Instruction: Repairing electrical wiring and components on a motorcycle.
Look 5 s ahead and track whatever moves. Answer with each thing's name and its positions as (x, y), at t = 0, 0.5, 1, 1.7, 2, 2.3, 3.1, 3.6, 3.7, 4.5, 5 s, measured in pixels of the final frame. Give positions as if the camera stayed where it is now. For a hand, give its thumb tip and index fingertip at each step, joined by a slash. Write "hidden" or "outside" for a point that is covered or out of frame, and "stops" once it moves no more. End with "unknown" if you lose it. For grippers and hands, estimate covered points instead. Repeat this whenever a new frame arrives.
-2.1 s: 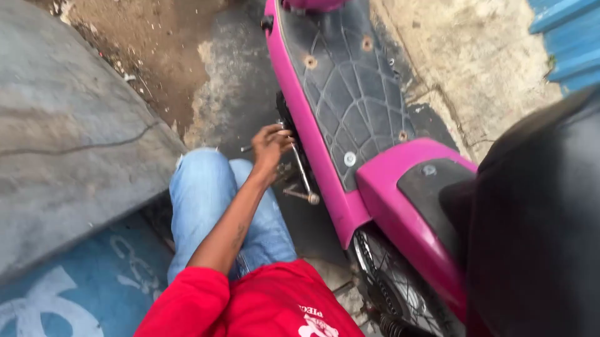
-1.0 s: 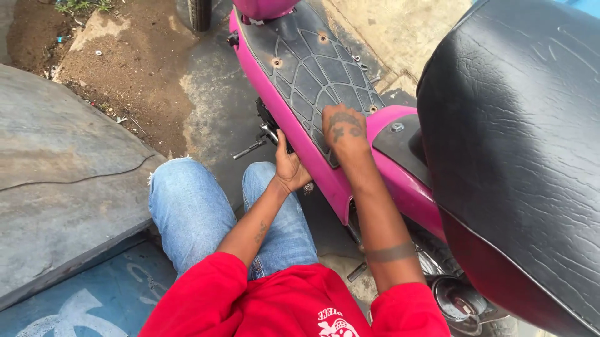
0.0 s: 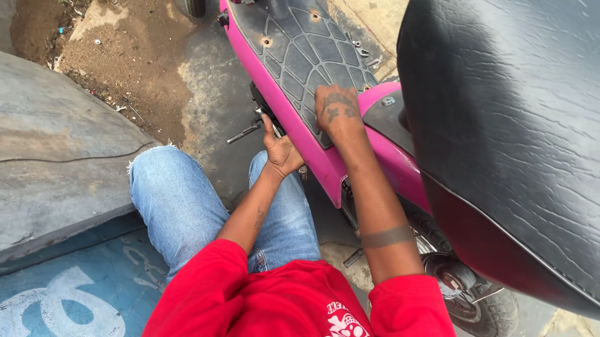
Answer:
left hand: (260, 117)/(310, 125) (267, 116)/(314, 122) (268, 114)/(316, 120) (262, 116)/(311, 117) (259, 120)/(300, 126) (255, 122)/(295, 127) (255, 127)/(296, 133) (254, 125)/(298, 130) (255, 126)/(299, 132) (261, 125)/(309, 126) (263, 130)/(311, 136)
right hand: (324, 114)/(323, 108) (327, 110)/(326, 109) (325, 109)/(323, 110) (312, 113)/(318, 107) (314, 113)/(312, 110) (310, 114)/(307, 112) (303, 119)/(304, 120) (296, 123)/(305, 114) (299, 121)/(306, 117) (309, 124)/(319, 120) (309, 136)/(318, 127)

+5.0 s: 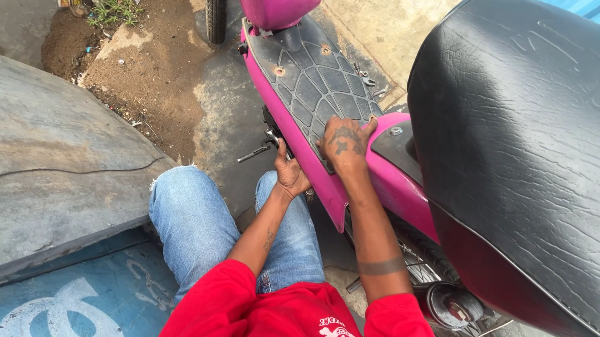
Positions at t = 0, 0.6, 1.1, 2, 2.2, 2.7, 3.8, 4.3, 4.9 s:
long pink side panel: (289, 130) (289, 130) (289, 130) (289, 130) (289, 130) (289, 130) (303, 181) (291, 173) (232, 214)
left hand: (276, 139)/(322, 145) (276, 143)/(319, 152) (277, 143)/(315, 151) (275, 144)/(318, 151) (279, 143)/(319, 150) (283, 141)/(307, 148) (267, 97)/(293, 106) (259, 101)/(276, 108) (196, 159)/(227, 167)
right hand: (320, 145)/(329, 137) (330, 142)/(329, 139) (327, 144)/(320, 142) (321, 148)/(328, 140) (322, 147)/(326, 142) (328, 143)/(327, 139) (314, 260)/(321, 253) (302, 263)/(309, 257) (348, 269)/(343, 274)

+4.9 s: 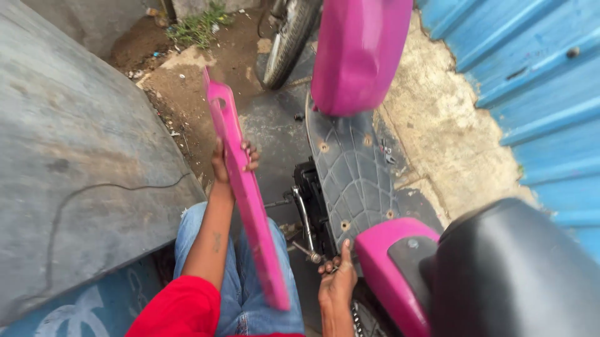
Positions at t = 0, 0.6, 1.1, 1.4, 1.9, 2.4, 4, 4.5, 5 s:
long pink side panel: (247, 192) outside hidden outside outside (498, 315) outside outside (502, 63)
silver bolt with washer: (335, 268) outside outside hidden hidden hidden hidden hidden (381, 158)
left hand: (216, 144)/(242, 153) (154, 275)/(215, 266) outside outside outside (449, 327)/(438, 323) unknown
right hand: (345, 243)/(340, 248) (312, 290)/(299, 304) outside outside outside outside (305, 12)/(304, 24) (310, 8)/(308, 12) (389, 163)/(371, 162)

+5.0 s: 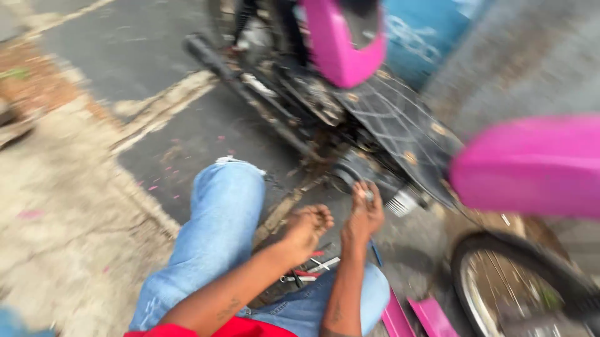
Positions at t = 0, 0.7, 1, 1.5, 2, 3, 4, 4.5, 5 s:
silver bolt with washer: (368, 196) (363, 218) (365, 227) (355, 217) (355, 215) (358, 226) (359, 227) (359, 226) outside
left hand: (322, 219)/(324, 211) (338, 204)/(343, 205) (356, 222)/(363, 220) (348, 214)/(357, 210) (348, 216)/(355, 209) (350, 224)/(359, 218) (352, 223)/(359, 210) (350, 221)/(358, 214) (350, 224)/(355, 216)
right hand: (361, 196)/(372, 186) (360, 223)/(368, 215) (363, 235)/(372, 226) (352, 221)/(358, 213) (355, 221)/(364, 216) (371, 223)/(360, 232) (368, 225)/(352, 231) (367, 226)/(352, 231) outside

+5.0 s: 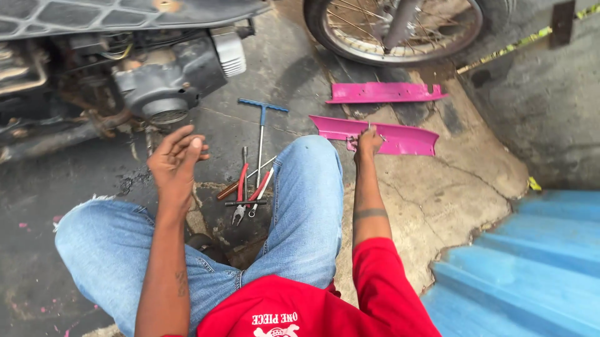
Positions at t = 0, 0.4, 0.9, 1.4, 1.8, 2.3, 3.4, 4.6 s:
black web-patterned floorboard: (112, 13) (112, 13) (112, 13) outside (96, 2) outside outside outside
left hand: (203, 144)/(197, 129) (199, 115)/(195, 100) (51, 61)/(85, 59) (6, 57)/(26, 47) outside/(47, 46) (23, 52)/(71, 38) outside (93, 19)/outside
right hand: (377, 124)/(366, 132) (378, 120)/(368, 125) (111, 11)/(132, 16) outside outside outside (194, 76)/(199, 72) (224, 93)/(226, 32)

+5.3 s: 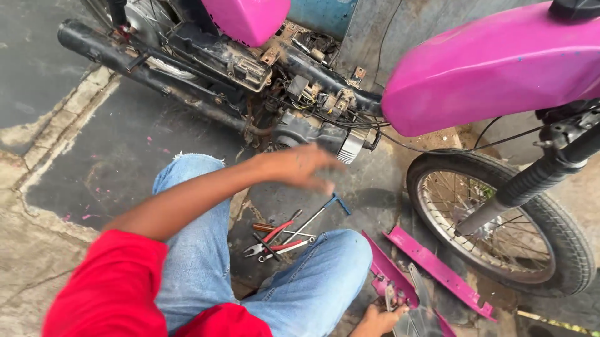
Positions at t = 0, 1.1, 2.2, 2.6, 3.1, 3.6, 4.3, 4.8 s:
black web-patterned floorboard: (420, 314) (386, 264) stops
blue-handled T-wrench: (321, 211) (321, 211) (330, 213) (369, 191) (365, 6) outside outside outside
left hand: (325, 194)/(338, 169) (313, 115)/(314, 102) (313, 96)/(309, 67) (316, 105)/(319, 72) (325, 107)/(325, 75) (328, 106)/(325, 84) (325, 99)/(320, 86) (325, 98)/(319, 86)
right hand: (397, 300)/(399, 293) (328, 136)/(333, 135) (318, 216)/(324, 220) (370, 183)/(361, 189) outside outside outside outside

